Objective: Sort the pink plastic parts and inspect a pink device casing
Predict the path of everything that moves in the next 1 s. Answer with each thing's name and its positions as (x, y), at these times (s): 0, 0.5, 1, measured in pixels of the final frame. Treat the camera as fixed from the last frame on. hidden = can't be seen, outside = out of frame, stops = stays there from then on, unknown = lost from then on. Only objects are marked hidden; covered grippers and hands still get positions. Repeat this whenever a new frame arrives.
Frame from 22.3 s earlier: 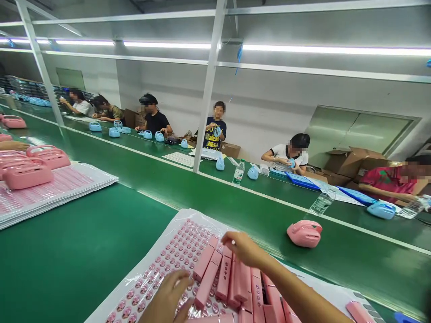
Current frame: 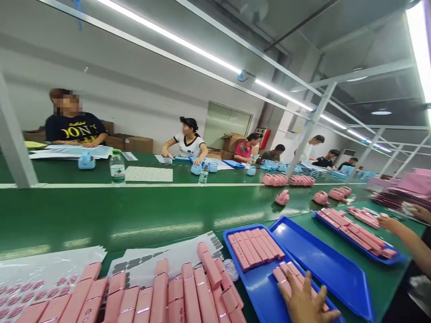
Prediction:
bunch of pink casings: (298, 287) (280, 265) hidden

